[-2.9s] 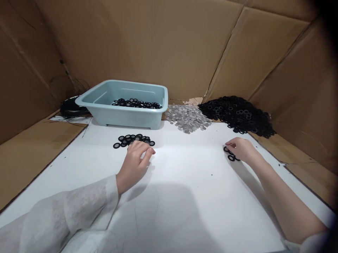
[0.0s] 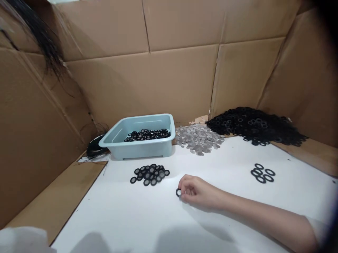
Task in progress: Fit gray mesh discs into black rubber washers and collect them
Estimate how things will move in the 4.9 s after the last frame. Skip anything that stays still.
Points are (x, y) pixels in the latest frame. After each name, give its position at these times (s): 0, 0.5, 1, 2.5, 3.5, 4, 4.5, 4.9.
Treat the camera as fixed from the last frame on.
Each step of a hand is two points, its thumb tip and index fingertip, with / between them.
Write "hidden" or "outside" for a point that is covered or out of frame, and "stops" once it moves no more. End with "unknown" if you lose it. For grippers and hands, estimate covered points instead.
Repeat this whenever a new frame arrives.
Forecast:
right hand: (183, 198)/(182, 200) (180, 198)/(180, 200) (181, 202)/(181, 204) (176, 195)/(179, 197) (176, 192)/(180, 197) (175, 194)/(179, 197) stops

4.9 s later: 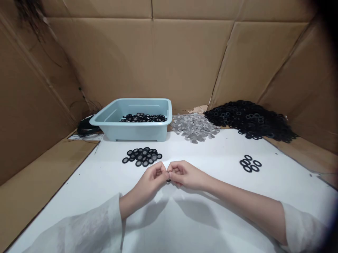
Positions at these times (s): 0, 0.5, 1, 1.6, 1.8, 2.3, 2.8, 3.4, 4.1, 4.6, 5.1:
black rubber washer: (168, 176) (167, 173) (168, 171) (167, 169) (166, 170) (165, 169) (165, 171) (168, 176) (141, 151) hidden hidden
black rubber washer: hidden hidden hidden hidden hidden hidden hidden hidden (242, 159) (189, 173) (171, 178)
left hand: (169, 172)/(164, 179) (166, 167)/(164, 178) (167, 170)/(160, 178) (166, 170)/(160, 179) (167, 170)/(160, 179) (167, 170)/(164, 175) (166, 173)/(165, 178) (168, 175)/(165, 181) (146, 151)/(146, 149) (175, 180)/(174, 187) (171, 175)/(168, 188)
right hand: (165, 176)/(171, 180) (166, 174)/(170, 177) (167, 169)/(172, 173) (166, 170)/(170, 174) (166, 170)/(168, 174) (167, 170)/(161, 169) (168, 172)/(160, 171) (168, 173)/(160, 177) (241, 160)/(237, 160) (194, 176)/(190, 170) (197, 144)/(196, 139)

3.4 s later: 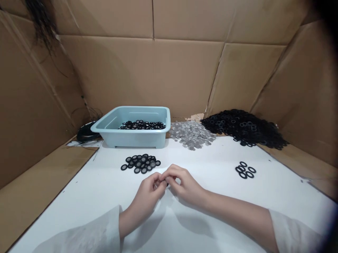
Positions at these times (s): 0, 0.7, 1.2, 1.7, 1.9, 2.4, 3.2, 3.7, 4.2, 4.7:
black rubber washer: (167, 182) (140, 158) hidden hidden hidden hidden hidden hidden hidden hidden
black rubber washer: hidden (238, 166) (187, 179) (170, 184) (170, 184) (170, 186) (167, 179) (160, 172) (164, 177) (165, 175)
gray mesh disc: hidden hidden hidden hidden hidden hidden (201, 138) (168, 170) (164, 178) (164, 177)
left hand: (167, 182)/(163, 188) (145, 158)/(145, 156) (174, 186)/(172, 193) (169, 181)/(167, 195) (170, 182)/(167, 195) (171, 182)/(167, 196) (167, 179)/(170, 184) (159, 170)/(161, 169) (163, 175)/(167, 173) (162, 174)/(164, 169)
right hand: (167, 180)/(159, 183) (237, 167)/(234, 167) (191, 183)/(188, 176) (194, 151)/(194, 146) (197, 146)/(194, 144) (200, 142)/(196, 141) (202, 139)/(200, 139) (170, 169)/(170, 170) (164, 179)/(168, 179) (163, 178)/(167, 179)

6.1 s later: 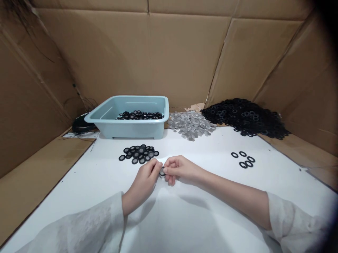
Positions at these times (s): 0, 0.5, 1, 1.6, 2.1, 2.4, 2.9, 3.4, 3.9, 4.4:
black rubber washer: (163, 171) (164, 169) (164, 170) (165, 167) (165, 168) (165, 167) (165, 168) (165, 167) (162, 164) (163, 163)
gray mesh disc: (163, 171) (164, 170) (164, 171) (165, 168) (165, 168) (165, 167) (165, 168) (165, 168) (163, 164) (163, 165)
right hand: (162, 170)/(165, 173) (164, 169)/(166, 171) (162, 169)/(166, 171) (165, 165)/(169, 169) (163, 167)/(167, 172) (165, 165)/(169, 170) (162, 168)/(167, 170) (164, 165)/(168, 169) (163, 163)/(164, 161) (164, 166)/(160, 163)

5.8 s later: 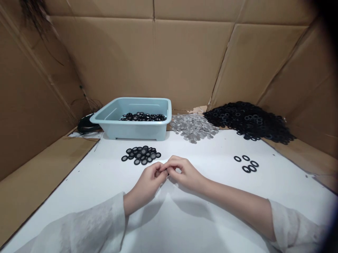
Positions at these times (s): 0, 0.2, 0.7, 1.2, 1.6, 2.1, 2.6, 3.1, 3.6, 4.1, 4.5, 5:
black rubber washer: (167, 173) (164, 167) (169, 176) (167, 173) (133, 152) hidden hidden hidden hidden hidden hidden hidden
black rubber washer: (238, 159) (238, 159) (238, 159) (238, 159) (237, 158) (236, 157) (215, 163) (174, 174) (165, 171) stops
left hand: (168, 170)/(165, 176) (167, 169)/(165, 175) (169, 174)/(165, 179) (167, 173)/(167, 177) (136, 151)/(138, 149) (146, 155)/(144, 160) (159, 171)/(160, 177) (172, 174)/(173, 169) (165, 167)/(165, 169) stops
right hand: (169, 169)/(160, 172) (169, 170)/(159, 168) (172, 172)/(162, 177) (171, 172)/(163, 171) (228, 151)/(226, 150) (240, 158)/(235, 157) (244, 156)/(239, 157) (178, 169)/(175, 169) (204, 138)/(202, 137) (201, 136)/(198, 134) (202, 133)/(199, 131) (200, 134)/(198, 132)

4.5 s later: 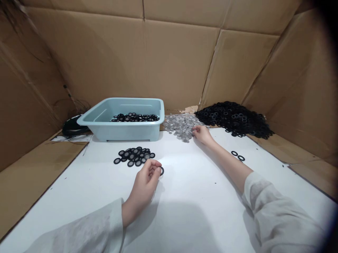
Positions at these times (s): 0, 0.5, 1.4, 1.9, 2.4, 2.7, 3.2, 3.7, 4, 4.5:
black rubber washer: (161, 171) (161, 171) (154, 164) (159, 165) (162, 167) (163, 169) (162, 168) (161, 170) (163, 172) (164, 169)
gray mesh disc: (192, 131) (192, 132) (175, 145) (161, 168) (162, 171) (162, 172) (162, 170) (161, 172) (163, 174) (164, 169)
left hand: (160, 168)/(161, 169) (160, 168)/(161, 169) (154, 162)/(153, 163) (159, 165)/(157, 165) (162, 167)/(161, 165) (162, 169)/(161, 175) (161, 167)/(159, 174) (160, 165)/(157, 177) (162, 166)/(158, 178) (162, 169)/(157, 176)
right hand: (194, 132)/(191, 131) (193, 133)/(191, 131) (176, 146)/(178, 145) (161, 170)/(163, 169) (161, 172)/(164, 171) (161, 172)/(164, 172) (161, 169)/(165, 170) (162, 178)/(164, 177) (160, 171)/(165, 175) (163, 168)/(167, 172)

